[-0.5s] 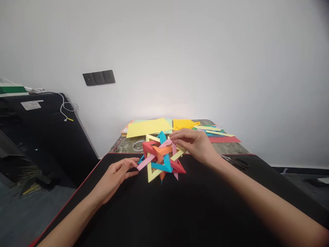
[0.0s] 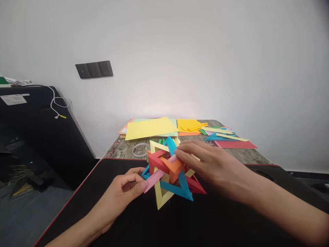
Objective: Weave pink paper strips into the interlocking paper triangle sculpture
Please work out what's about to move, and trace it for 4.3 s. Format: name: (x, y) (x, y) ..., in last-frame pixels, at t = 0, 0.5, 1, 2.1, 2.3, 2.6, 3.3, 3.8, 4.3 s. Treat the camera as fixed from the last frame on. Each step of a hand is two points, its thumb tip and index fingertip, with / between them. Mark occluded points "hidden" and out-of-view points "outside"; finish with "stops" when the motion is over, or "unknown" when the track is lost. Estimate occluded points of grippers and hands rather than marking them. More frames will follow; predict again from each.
multicolored interlocking paper triangle sculpture: (170, 172) (169, 174) (173, 178) (173, 176) (172, 176) (170, 175) (169, 174) (170, 174) (171, 177)
left hand: (149, 181)/(143, 195) (149, 184)/(141, 198) (154, 190)/(144, 205) (150, 192)/(144, 204) (150, 189)/(144, 202) (149, 184)/(144, 201) (150, 184)/(145, 198) (150, 186)/(146, 200) (154, 193)/(149, 209)
right hand: (191, 158)/(177, 163) (194, 172)/(181, 164) (188, 160)/(183, 170) (184, 157)/(178, 167) (182, 155)/(177, 164) (190, 155)/(184, 161) (194, 169)/(181, 162) (193, 168)/(182, 162) (182, 191)/(187, 149)

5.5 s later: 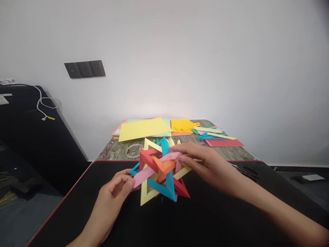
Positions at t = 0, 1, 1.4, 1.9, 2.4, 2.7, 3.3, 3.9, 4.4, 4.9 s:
multicolored interlocking paper triangle sculpture: (161, 169) (159, 167) (156, 171) (157, 171) (151, 158) (145, 150) (141, 155) stops
left hand: (134, 176)/(137, 184) (125, 173)/(125, 187) (142, 191)/(137, 209) (144, 195)/(136, 211) (118, 163)/(123, 170) (124, 168)/(127, 174) (144, 176)/(145, 179) (141, 175)/(141, 179) (140, 175)/(138, 183) (136, 171)/(133, 169)
right hand: (180, 155)/(168, 152) (166, 137)/(167, 146) (162, 139)/(161, 143) (161, 139)/(164, 147) (164, 135)/(165, 140) (158, 128)/(160, 134) (151, 132)/(155, 137) (151, 132)/(155, 138) (150, 134)/(153, 139) (147, 134)/(150, 138)

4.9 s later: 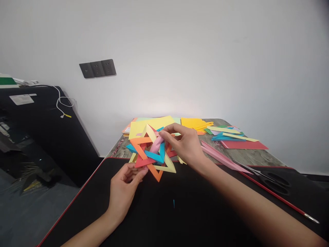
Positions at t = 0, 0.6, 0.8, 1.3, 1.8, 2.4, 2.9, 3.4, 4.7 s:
multicolored interlocking paper triangle sculpture: (153, 151) (150, 144) (150, 145) (149, 145) (147, 147) (147, 147) (148, 146) stops
left hand: (147, 170)/(144, 167) (145, 159)/(141, 160) (145, 159)/(141, 160) (143, 159)/(139, 160) (142, 159)/(139, 160) (142, 157)/(134, 149) (144, 158)/(135, 148) (144, 158)/(137, 149) (134, 154)/(131, 147)
right hand: (160, 132)/(162, 136) (155, 124)/(156, 129) (154, 125)/(156, 129) (164, 131)/(159, 135) (160, 134)/(159, 139) (162, 138)/(152, 132) (155, 150)/(155, 125) (157, 148)/(154, 127) (165, 135)/(156, 132)

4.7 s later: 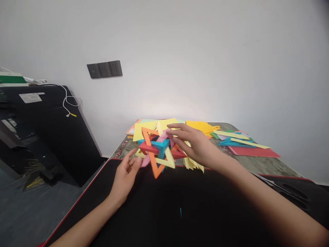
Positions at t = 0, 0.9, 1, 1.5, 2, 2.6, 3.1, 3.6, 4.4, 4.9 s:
multicolored interlocking paper triangle sculpture: (158, 148) (162, 156) (162, 156) (160, 158) (156, 177) (154, 177) (155, 178) (158, 176) (157, 175) (157, 174)
left hand: (141, 157)/(137, 149) (150, 167)/(146, 151) (150, 166)/(146, 151) (144, 161)/(142, 149) (135, 159)/(138, 153) (134, 158)/(141, 150) (142, 180)/(139, 149) (143, 177)/(151, 158) (141, 174)/(154, 164) (149, 165)/(157, 150)
right hand: (175, 138)/(165, 135) (181, 184)/(172, 130) (180, 187)/(174, 132) (170, 133)/(160, 133) (175, 162)/(169, 166) (181, 174)/(166, 169) (182, 181)/(172, 170) (181, 180)/(172, 170) (176, 165)/(171, 167) (170, 158)/(161, 158)

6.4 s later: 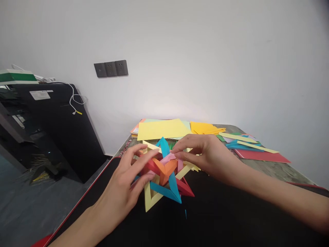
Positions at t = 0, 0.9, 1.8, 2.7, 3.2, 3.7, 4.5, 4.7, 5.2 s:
multicolored interlocking paper triangle sculpture: (163, 173) (162, 173) (213, 219) (220, 217) (204, 209) (219, 237) (216, 231) (210, 208) outside
left hand: (148, 169)/(162, 154) (130, 158)/(131, 143) (176, 237)/(187, 211) (192, 246)/(189, 223) (165, 226)/(161, 207) (176, 245)/(186, 239) (174, 238)/(186, 229) (190, 240)/(198, 228) (204, 214)/(200, 208)
right hand: (176, 154)/(170, 158) (196, 156)/(189, 147) (240, 241)/(231, 235) (238, 225)/(224, 222) (248, 246)/(228, 211) (283, 218)/(247, 206) (272, 220)/(239, 206) (252, 200)/(225, 189) (239, 170)/(239, 163)

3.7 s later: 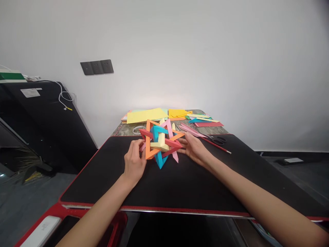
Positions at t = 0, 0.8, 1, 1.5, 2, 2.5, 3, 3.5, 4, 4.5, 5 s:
multicolored interlocking paper triangle sculpture: (161, 143) (160, 140) (159, 134) (160, 141) (152, 146) (152, 149) (151, 150) (151, 150) (152, 152) (150, 149) (147, 148)
folded pink paper strip: hidden hidden hidden (189, 128) (189, 123) (175, 133) (179, 139) (172, 135) (184, 120) (188, 118) (180, 123)
left hand: (143, 147)/(147, 143) (142, 144)/(146, 139) (147, 140)/(150, 136) (150, 128)/(150, 129) (135, 139)/(139, 136) (135, 143)/(138, 139) (135, 142)/(140, 139) (134, 143)/(140, 138) (134, 145)/(140, 140) (132, 142)/(137, 138) (130, 140)/(133, 138)
right hand: (184, 131)/(177, 135) (180, 133)/(174, 135) (179, 132)/(172, 133) (188, 131)/(190, 128) (189, 126)/(192, 132) (185, 141)/(179, 142) (195, 136)/(191, 135) (189, 133)/(189, 136) (191, 125)/(191, 132) (192, 124)/(194, 129) (192, 128)/(188, 128)

